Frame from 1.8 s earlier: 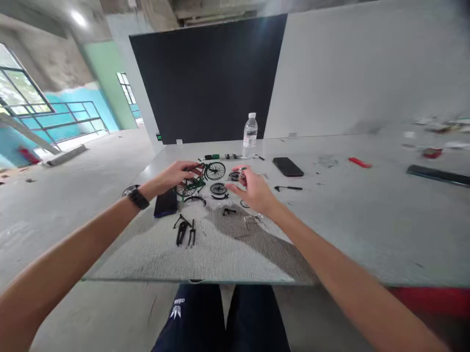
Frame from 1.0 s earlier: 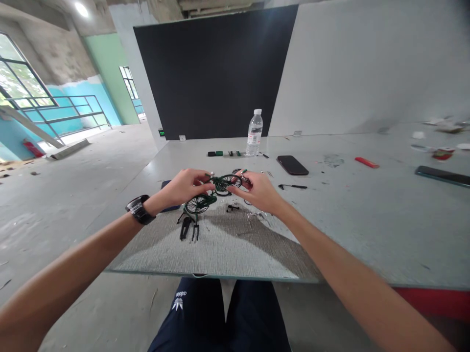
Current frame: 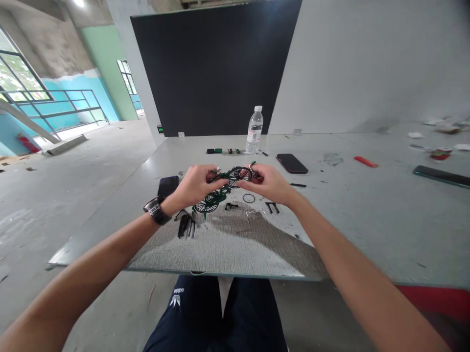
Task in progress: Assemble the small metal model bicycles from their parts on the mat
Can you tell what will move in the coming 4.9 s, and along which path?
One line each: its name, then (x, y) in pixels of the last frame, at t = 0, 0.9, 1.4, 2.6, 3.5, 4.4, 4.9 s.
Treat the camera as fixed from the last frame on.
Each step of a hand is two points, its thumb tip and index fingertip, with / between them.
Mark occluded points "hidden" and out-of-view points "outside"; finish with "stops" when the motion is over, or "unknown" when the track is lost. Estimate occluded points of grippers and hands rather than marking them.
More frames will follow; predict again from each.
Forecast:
small silver model handlebar: (251, 169) (233, 172) (231, 174) (224, 182) (225, 184) (230, 177) (229, 177)
left hand: (229, 181)/(214, 185) (235, 190)/(221, 197) (236, 192)/(227, 197) (235, 192)/(225, 198) (231, 192)/(221, 198) (228, 185)/(226, 189) (225, 182)/(225, 186)
right hand: (235, 182)/(245, 183) (234, 172)/(232, 170) (232, 174)/(229, 170) (229, 182)/(223, 181) (227, 188)/(215, 181) (229, 180)/(228, 174) (228, 182)/(225, 172)

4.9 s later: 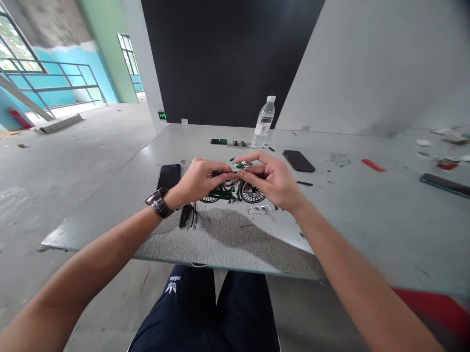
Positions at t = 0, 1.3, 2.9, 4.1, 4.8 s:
green model bicycle: (234, 189) (232, 165) (223, 180) (222, 173) (224, 176)
small silver model handlebar: (239, 168) (228, 157) (208, 181) (209, 185) (213, 189)
left hand: (234, 174)/(234, 179) (226, 168)/(225, 169) (231, 163)/(234, 178) (226, 162)/(225, 171) (237, 169)/(226, 181)
right hand: (239, 174)/(235, 163) (250, 170)/(252, 167) (245, 175)/(239, 175) (249, 187)/(252, 183) (257, 185)/(249, 185)

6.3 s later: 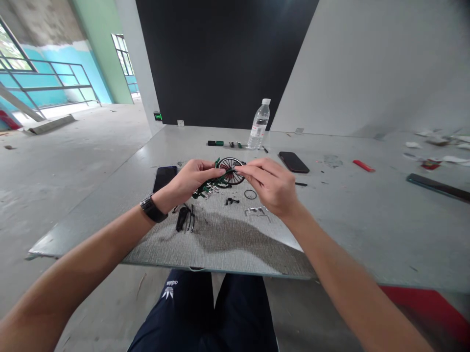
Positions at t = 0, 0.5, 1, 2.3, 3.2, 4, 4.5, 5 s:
left hand: (229, 170)/(230, 178) (227, 169)/(229, 176) (228, 173)/(227, 180) (228, 173)/(226, 182) (229, 176)/(227, 185) (229, 177)/(227, 185) (229, 177)/(225, 187) (231, 179)/(229, 187)
right hand: (244, 172)/(235, 170) (242, 174)/(234, 172) (237, 181)/(228, 181) (251, 169)/(246, 172) (301, 224)/(305, 231) (243, 153)/(243, 155) (238, 160)/(241, 161) (234, 165)/(235, 165)

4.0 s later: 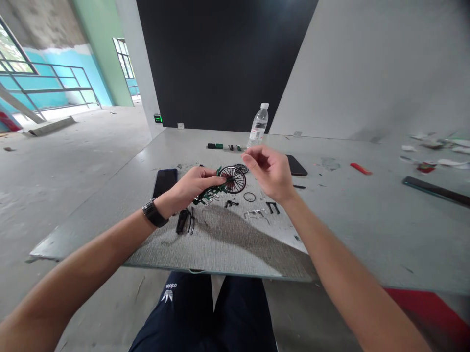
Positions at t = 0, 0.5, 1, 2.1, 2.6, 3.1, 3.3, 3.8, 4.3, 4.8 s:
right hand: (242, 157)/(242, 158) (238, 163)/(240, 165) (234, 168)/(235, 168) (235, 173)/(228, 176) (236, 175)/(225, 177) (233, 179)/(225, 177) (233, 177)/(224, 175) (233, 176)/(225, 172) (230, 178)/(232, 180) (231, 175)/(234, 179)

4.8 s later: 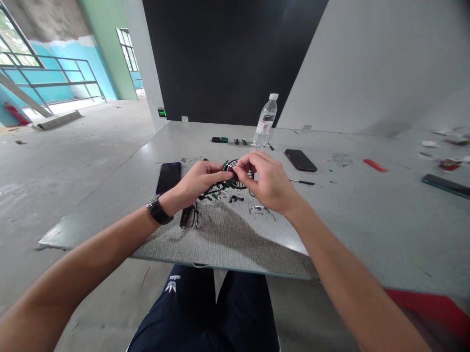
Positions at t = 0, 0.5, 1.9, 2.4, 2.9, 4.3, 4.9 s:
green model bicycle: (224, 182) (224, 182) (224, 182) (219, 174) (219, 172) (234, 199) (236, 215)
small silver model handlebar: (217, 195) (217, 195) (214, 196) (203, 190) (203, 190) hidden hidden
left hand: (239, 172)/(227, 184) (241, 172)/(223, 185) (232, 165)/(231, 181) (225, 156)/(223, 169) (223, 155)/(222, 166) (244, 201)/(239, 204) (240, 224)/(237, 221)
right hand: (237, 169)/(239, 173) (236, 169)/(240, 174) (230, 169)/(231, 165) (240, 161)/(234, 158) (232, 170)/(233, 163) (260, 199)/(256, 197) (253, 211)/(248, 212)

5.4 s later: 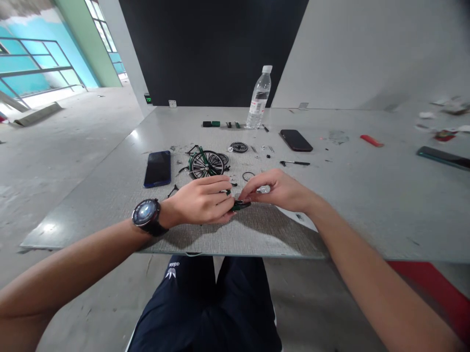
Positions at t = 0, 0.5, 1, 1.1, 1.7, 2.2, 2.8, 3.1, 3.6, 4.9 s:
green model bicycle: (229, 201) (231, 203) (232, 203) (232, 203) (233, 204) (234, 205) (235, 208) (235, 208) (235, 209) (235, 213)
left hand: (234, 214)/(230, 213) (234, 213)/(228, 213) (235, 212)/(227, 206) (236, 213)/(227, 206) (236, 213)/(227, 207) (237, 215)/(228, 207) (236, 215)/(229, 211) (235, 215)/(229, 212) (235, 219)/(229, 216) (238, 224)/(226, 217)
right hand: (245, 199)/(240, 200) (238, 203)/(234, 203) (237, 203)/(236, 206) (238, 203)/(236, 206) (241, 202)/(238, 207) (241, 204)/(235, 207) (243, 207)/(237, 208) (243, 206)/(236, 208) (244, 207)/(234, 209) (246, 207)/(242, 211)

